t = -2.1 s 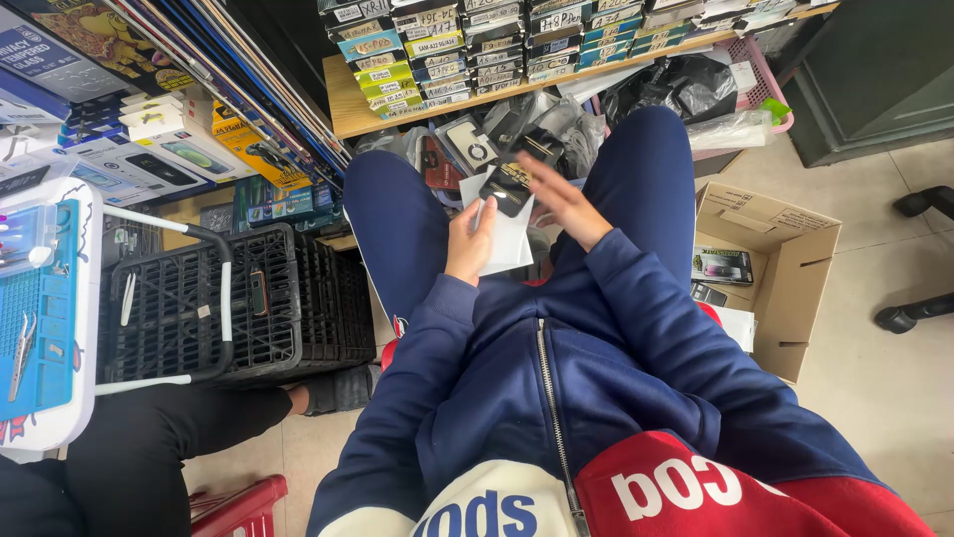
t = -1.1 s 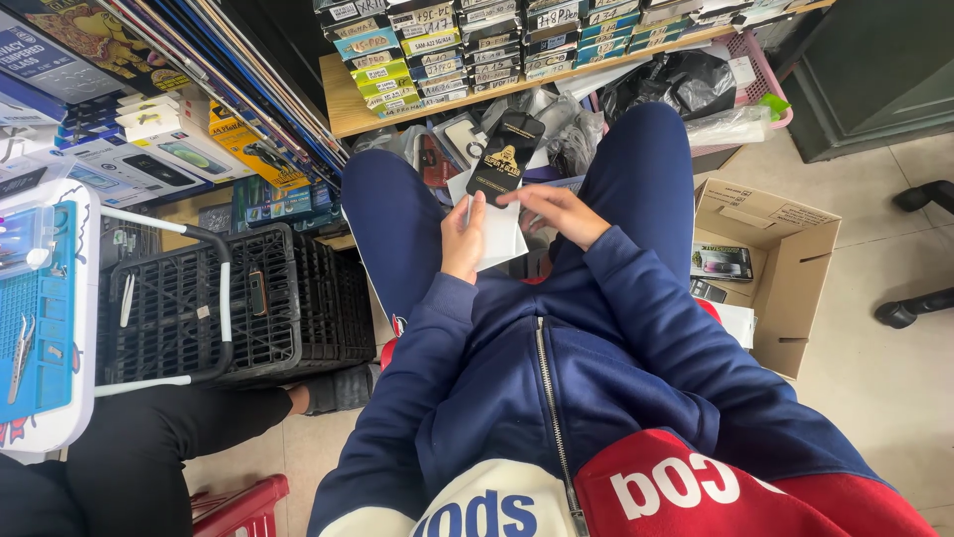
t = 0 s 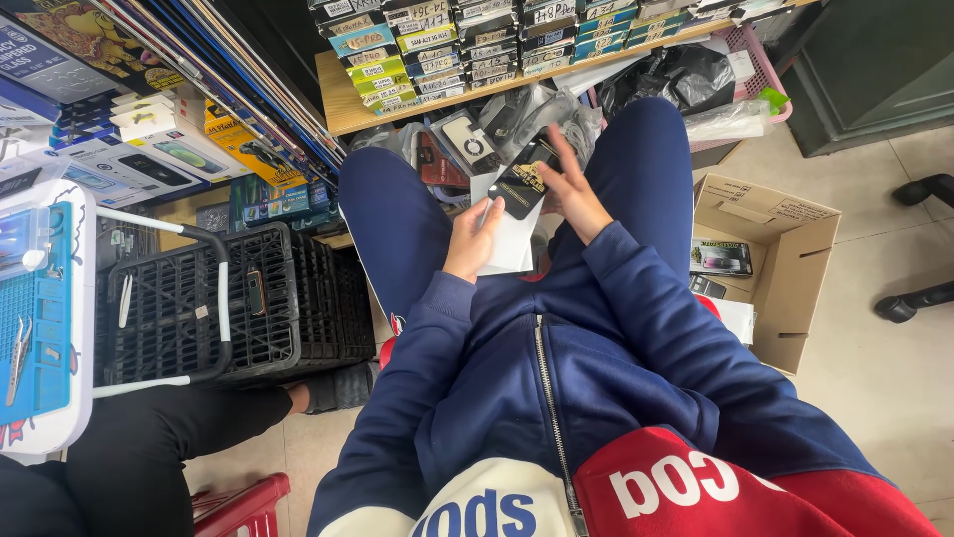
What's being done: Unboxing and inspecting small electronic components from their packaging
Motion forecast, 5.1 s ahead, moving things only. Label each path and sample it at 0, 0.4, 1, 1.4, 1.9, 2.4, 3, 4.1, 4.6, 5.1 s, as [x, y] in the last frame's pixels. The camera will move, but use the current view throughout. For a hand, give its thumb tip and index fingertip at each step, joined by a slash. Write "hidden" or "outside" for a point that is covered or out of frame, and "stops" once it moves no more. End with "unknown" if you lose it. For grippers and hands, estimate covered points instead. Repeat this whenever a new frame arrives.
black screen protector with gold logo: [526, 175] [531, 169] [531, 170] [531, 168] [529, 170] [527, 175] [521, 172] [504, 157] [525, 169] [525, 169]
small stack of white sleeves: [480, 188] [478, 187] [478, 186] [477, 185] [475, 185] [476, 186] [474, 186] [456, 185] [475, 186] [474, 185]
left hand: [503, 201]/[511, 209] [503, 197]/[510, 210] [502, 200]/[509, 213] [500, 202]/[508, 213] [498, 200]/[506, 213] [503, 197]/[512, 208] [495, 197]/[504, 209] [480, 199]/[485, 197] [500, 198]/[508, 200] [503, 194]/[513, 202]
right hand: [536, 164]/[550, 123] [521, 180]/[515, 153] [522, 184]/[509, 163] [508, 210]/[492, 186] [519, 186]/[510, 158] [537, 165]/[549, 126] [539, 168]/[548, 131] [506, 209]/[487, 207] [545, 161]/[554, 128] [521, 180]/[516, 149]

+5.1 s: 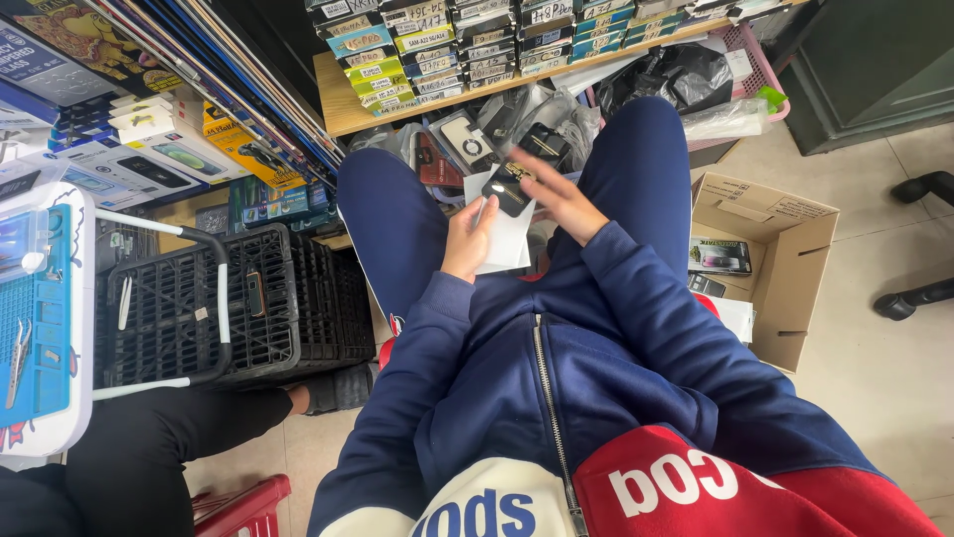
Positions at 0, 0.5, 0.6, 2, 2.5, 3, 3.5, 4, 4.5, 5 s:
black screen protector with gold logo: [523, 169] [529, 167] [530, 168] [515, 166] [518, 167] [503, 156] [518, 172] [523, 173] stops
left hand: [501, 193]/[511, 202] [499, 201]/[509, 206] [500, 203]/[508, 209] [489, 197]/[497, 205] [488, 193]/[496, 205] [478, 196]/[486, 196] [495, 196]/[503, 200] [497, 196]/[506, 199] [500, 199]/[509, 204] [506, 198]/[514, 203]
right hand: [519, 179]/[514, 149] [504, 212]/[488, 187] [506, 214]/[488, 191] [509, 192]/[494, 173] [543, 159]/[548, 125] [514, 202]/[496, 206] [533, 166]/[531, 133] [535, 165]/[536, 133] [506, 207]/[489, 187] [539, 167]/[541, 157]

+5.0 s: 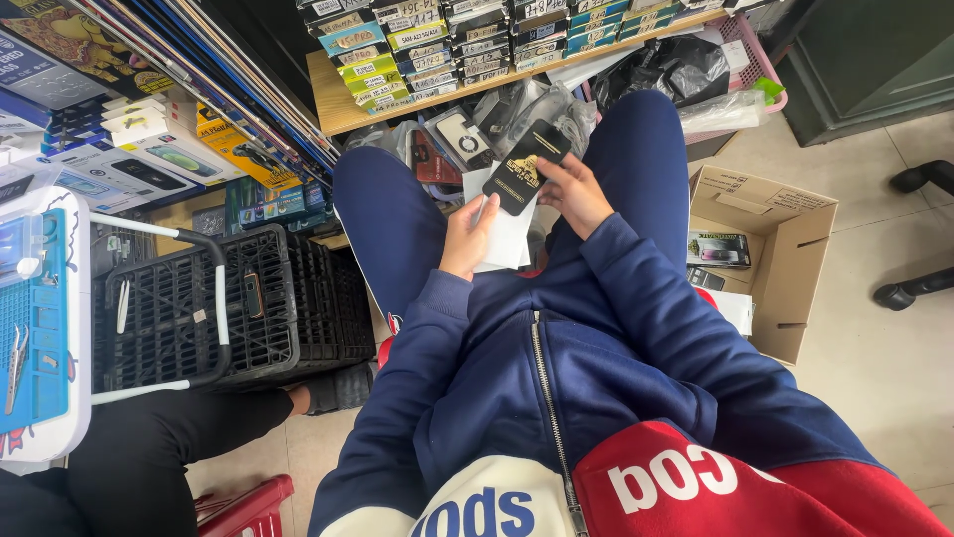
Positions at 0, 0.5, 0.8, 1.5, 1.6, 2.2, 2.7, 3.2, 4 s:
black screen protector with gold logo: [526, 167] [522, 182] [554, 149] [544, 151] [544, 151] [541, 150] [534, 163] [520, 171] hidden
right hand: [534, 164]/[537, 153] [525, 169]/[522, 170] [567, 142]/[570, 145] [557, 141]/[548, 148] [558, 140]/[549, 147] [555, 141]/[546, 152] [540, 153]/[536, 166] [533, 169]/[531, 152] [513, 196]/[511, 188]

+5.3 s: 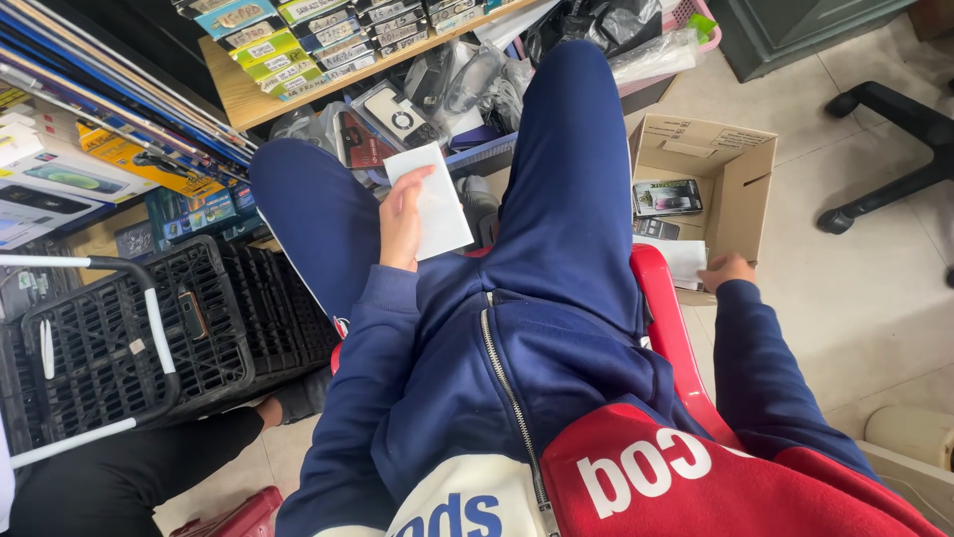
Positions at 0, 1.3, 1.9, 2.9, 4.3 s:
small stack of white sleeves: [431, 201] [455, 202] [459, 215] [454, 225] [448, 222]
left hand: [418, 182]/[433, 170] [444, 182]/[445, 178] [457, 190]/[451, 188] [450, 180]/[453, 181] [432, 175]/[440, 175]
right hand: [697, 272]/[712, 265] [472, 136]/[469, 154] [490, 115]/[488, 123] [481, 112]/[480, 121] [448, 156]/[437, 133]

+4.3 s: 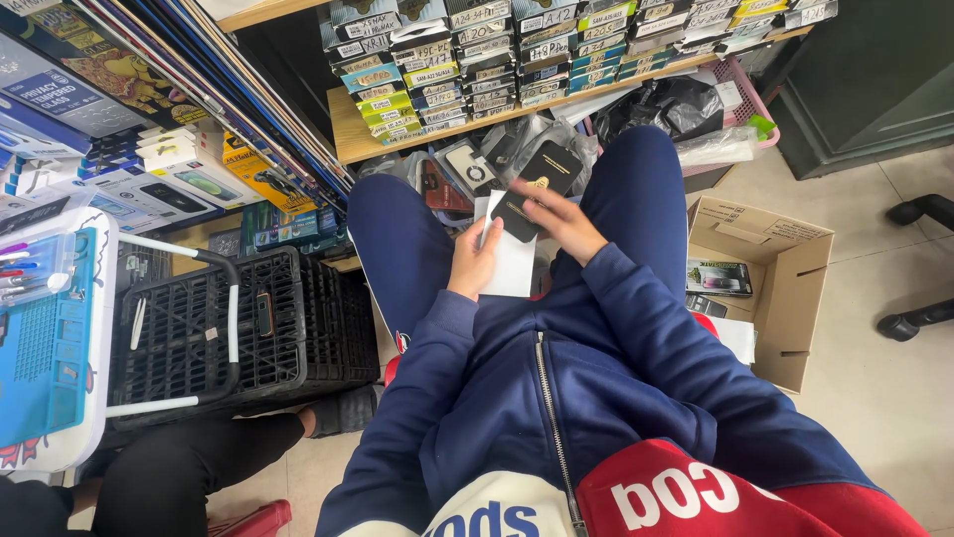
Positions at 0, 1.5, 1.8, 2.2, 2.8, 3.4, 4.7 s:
black screen protector with gold logo: [537, 189] [532, 192] [520, 182] [525, 186] [506, 176] [534, 190] [537, 190]
left hand: [503, 218]/[510, 219] [500, 216]/[506, 216] [486, 216]/[492, 215] [492, 214]/[499, 215] [478, 214]/[487, 220] [506, 216]/[512, 218] [502, 220]/[510, 222]
right hand: [521, 203]/[514, 182] [554, 179]/[560, 149] [510, 220]/[495, 208] [545, 182]/[535, 169] [514, 228]/[499, 227] [554, 180]/[569, 148] [508, 232]/[494, 212]

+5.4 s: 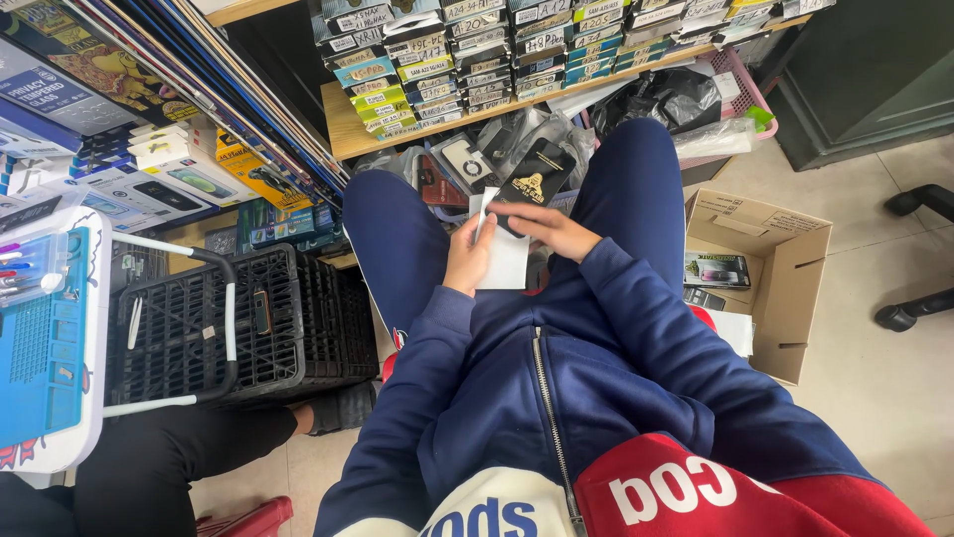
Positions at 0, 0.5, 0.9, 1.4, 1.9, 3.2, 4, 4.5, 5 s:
black screen protector with gold logo: [532, 183] [528, 190] [514, 176] [513, 177] [512, 175] [535, 183] [560, 158] [541, 166] [531, 177]
left hand: [495, 212]/[504, 213] [497, 213]/[504, 216] [481, 213]/[489, 213] [482, 209]/[491, 212] [481, 208]/[485, 206] [517, 217]/[516, 215] [508, 217]/[511, 222] stops
right hand: [503, 218]/[490, 204] [537, 187]/[538, 153] [514, 216]/[498, 217] [531, 184]/[524, 160] [528, 189]/[514, 185] [546, 177]/[542, 181] [575, 166]/[571, 164] [555, 173]/[548, 176] [546, 183]/[549, 161]

